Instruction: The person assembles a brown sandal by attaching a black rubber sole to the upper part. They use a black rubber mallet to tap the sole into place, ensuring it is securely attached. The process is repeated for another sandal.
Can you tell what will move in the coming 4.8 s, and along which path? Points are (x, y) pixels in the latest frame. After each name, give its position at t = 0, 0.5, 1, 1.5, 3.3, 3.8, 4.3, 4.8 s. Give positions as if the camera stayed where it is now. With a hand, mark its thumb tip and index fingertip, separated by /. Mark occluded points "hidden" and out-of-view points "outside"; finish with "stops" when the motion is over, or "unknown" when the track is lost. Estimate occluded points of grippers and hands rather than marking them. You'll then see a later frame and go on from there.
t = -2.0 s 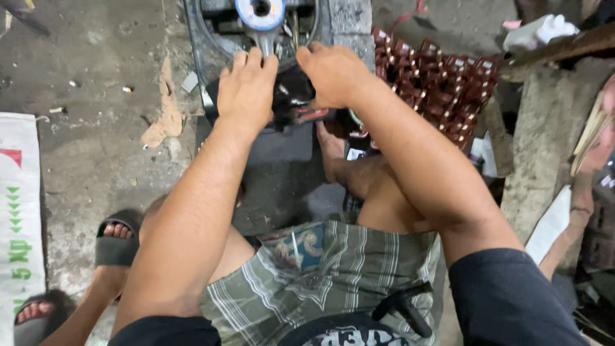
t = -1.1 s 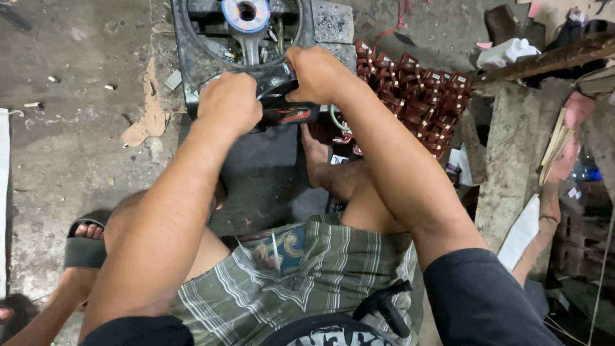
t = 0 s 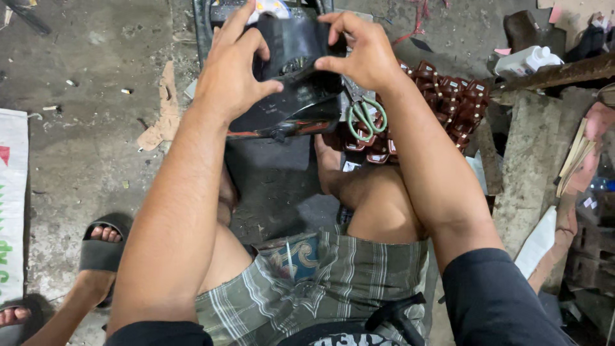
black rubber sandal sole: (291, 46) (258, 25) (288, 91) (301, 218) (377, 247) stops
brown strappy sandal upper: hidden hidden hidden hidden hidden (300, 33) (328, 103) (326, 280)
left hand: (274, 88)/(258, 57) (235, 61)/(216, 50) (257, 106)/(254, 98) (328, 222)/(328, 201) (336, 165)/(315, 115) (332, 166)/(312, 112) (259, 78)/(211, 34) (315, 262)/(307, 203)
right hand: (320, 64)/(338, 39) (321, 48)/(338, 6) unknown

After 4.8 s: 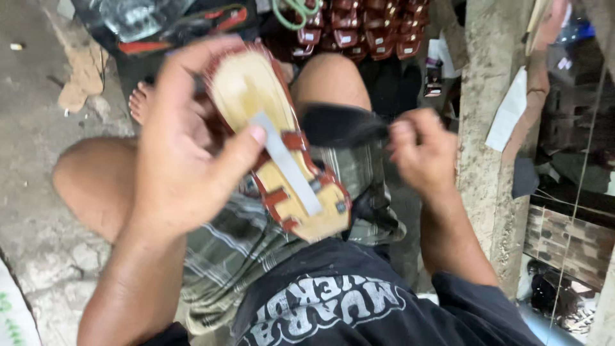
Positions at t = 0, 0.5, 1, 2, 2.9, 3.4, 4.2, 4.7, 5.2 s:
black rubber sandal sole: (351, 126) (398, 169) (298, 232) (281, 238) (313, 190) (308, 188) (287, 202) (291, 205) (234, 177)
brown strappy sandal upper: (277, 144) (268, 204) (252, 235) (248, 209) (276, 169) (273, 171) (263, 181) (285, 174) (148, 218)
left hand: (259, 125)/(231, 51) (252, 202)/(231, 152) (225, 250)/(241, 190) (270, 240)/(251, 187) (298, 245)/(270, 200) (293, 219)/(261, 194) (274, 211)/(250, 163) (263, 199)/(261, 173) (127, 185)/(120, 175)
right hand: (401, 119)/(403, 121) (413, 177)/(412, 138) (313, 229)/(306, 200) (301, 237)/(291, 204) (317, 151)/(329, 146) (307, 161)/(322, 152) (314, 173)/(319, 165) (320, 181)/(314, 163) (356, 227)/(329, 160)

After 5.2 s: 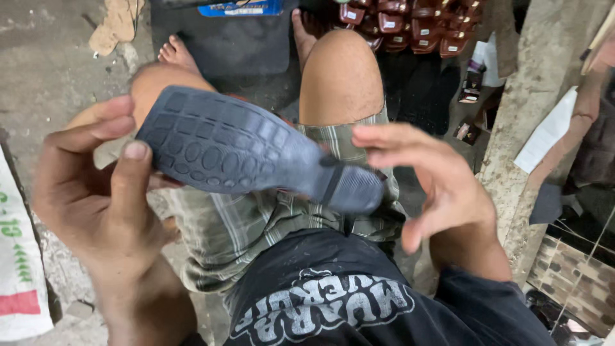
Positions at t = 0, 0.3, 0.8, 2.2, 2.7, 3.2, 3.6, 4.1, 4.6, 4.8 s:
black rubber sandal sole: (259, 151) (298, 148) (253, 152) (341, 144) (384, 199) (302, 193) (290, 207) (314, 178) (301, 192) (213, 130)
brown strappy sandal upper: (171, 181) (291, 176) (223, 176) (357, 161) (364, 281) (309, 210) (289, 223) (287, 243) (293, 221) (277, 103)
black T-shaped mallet tool: (364, 199) (364, 199) (364, 199) (364, 199) hidden hidden hidden hidden hidden (359, 228)
left hand: (155, 143)/(149, 131) (263, 169)/(235, 146) (321, 168)/(328, 141) (343, 166)/(330, 149) (372, 269)/(356, 223) (294, 226)/(268, 193) (314, 223)/(282, 194) (288, 246)/(291, 210) (249, 238)/(265, 192) (197, 177)/(210, 145)
right hand: (384, 224)/(368, 148) (352, 163)/(364, 135) (333, 164)/(341, 137) (396, 173)/(387, 138) (395, 305)/(391, 239) (323, 208)/(320, 179) (312, 210)/(309, 190) (318, 228)/(319, 209) (329, 247)/(337, 214) (324, 238)/(319, 205)

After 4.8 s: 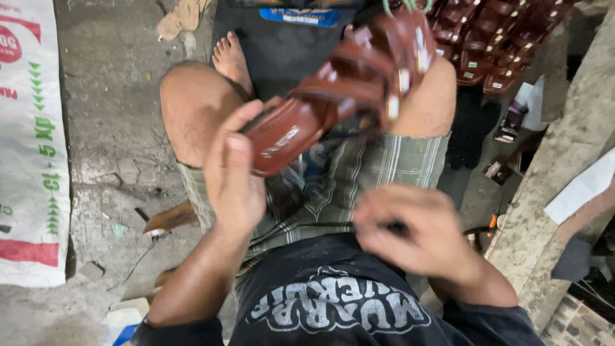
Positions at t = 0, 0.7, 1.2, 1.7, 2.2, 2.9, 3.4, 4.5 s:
black rubber sandal sole: (274, 108) hidden hidden (302, 159) (303, 189) (305, 182) (302, 184) (299, 185)
brown strappy sandal upper: (338, 91) (307, 167) (309, 174) (286, 170) (289, 190) (293, 181) (290, 182) (285, 185)
black T-shaped mallet tool: (392, 229) hidden hidden (409, 204) (404, 217) (364, 231) (355, 211) (353, 193)
left hand: (253, 148)/(267, 123) (283, 144)/(303, 114) (286, 152)/(305, 128) (303, 171)/(255, 103) (301, 244)/(293, 144) (309, 233)/(291, 135) (304, 233)/(295, 144) (297, 203)/(285, 126)
right hand: (360, 229)/(360, 197) (335, 189)/(332, 178) (335, 195)/(346, 181) (324, 238)/(323, 189) (408, 215)/(403, 197) (336, 238)/(335, 226) (328, 231)/(324, 220) (326, 204)/(325, 191)

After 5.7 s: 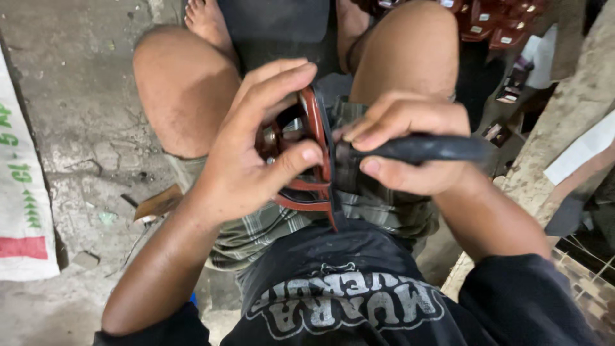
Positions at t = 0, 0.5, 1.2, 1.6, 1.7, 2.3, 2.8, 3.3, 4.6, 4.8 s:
black rubber sandal sole: (332, 159) (346, 175) (368, 161) (354, 184) (345, 195) (338, 216) (344, 195) (328, 166) (338, 167) (342, 165)
brown strappy sandal upper: (307, 163) (322, 171) (338, 168) (332, 185) (327, 196) (325, 208) (328, 199) (316, 174) (326, 185) (328, 189)
black T-shaped mallet tool: (413, 149) (437, 181) (485, 195) (438, 217) (419, 221) (398, 226) (409, 214) (400, 232) (405, 216) (410, 216)
left hand: (317, 155)/(301, 81) (340, 187)/(343, 125) (355, 191)/(362, 106) (346, 227)/(368, 139) (339, 232)/(362, 160) (335, 241)/(355, 199) (352, 221)/(348, 160) (328, 222)/(317, 127) (338, 241)/(344, 172) (340, 242)/(348, 173)
right hand: (364, 165)/(363, 147) (374, 192)/(375, 174) (405, 200)/(406, 178) (383, 226)/(382, 213) (375, 232)/(372, 220) (365, 237)/(363, 227) (367, 230)/(368, 195) (357, 245)/(363, 221) (365, 235)/(365, 224) (367, 233)/(369, 224)

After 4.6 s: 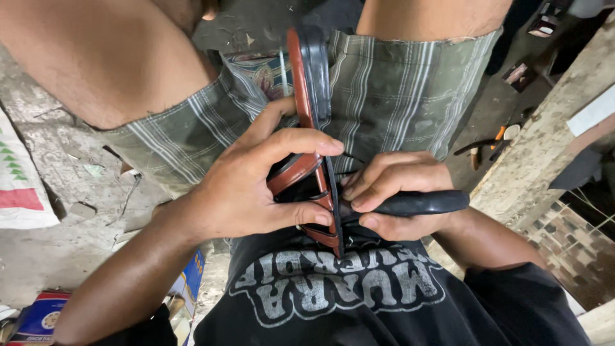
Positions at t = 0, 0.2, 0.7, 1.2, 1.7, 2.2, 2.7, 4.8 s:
black rubber sandal sole: (326, 139) (331, 137) (328, 150) (336, 150) (343, 160) (342, 166) (350, 167) (309, 107)
brown strappy sandal upper: (309, 163) (312, 168) (307, 170) (313, 170) (319, 175) (321, 182) (328, 183) (329, 69)
black T-shaped mallet tool: (408, 204) (415, 207) (418, 207) (420, 204) (430, 191) (417, 177) (428, 180) (314, 140)
left hand: (325, 230)/(332, 147) (328, 231)/(338, 148) (309, 213)/(276, 66) (322, 217)/(301, 86) (323, 201)/(312, 98) (314, 182)/(309, 102) (323, 185)/(328, 104) outside
right hand: (359, 221)/(360, 208) (361, 220)/(363, 210) (372, 224)/(373, 212) (369, 226)/(369, 214) (365, 217)/(369, 203) (371, 192)/(371, 177) (370, 199)/(374, 183) (337, 82)/(339, 85)

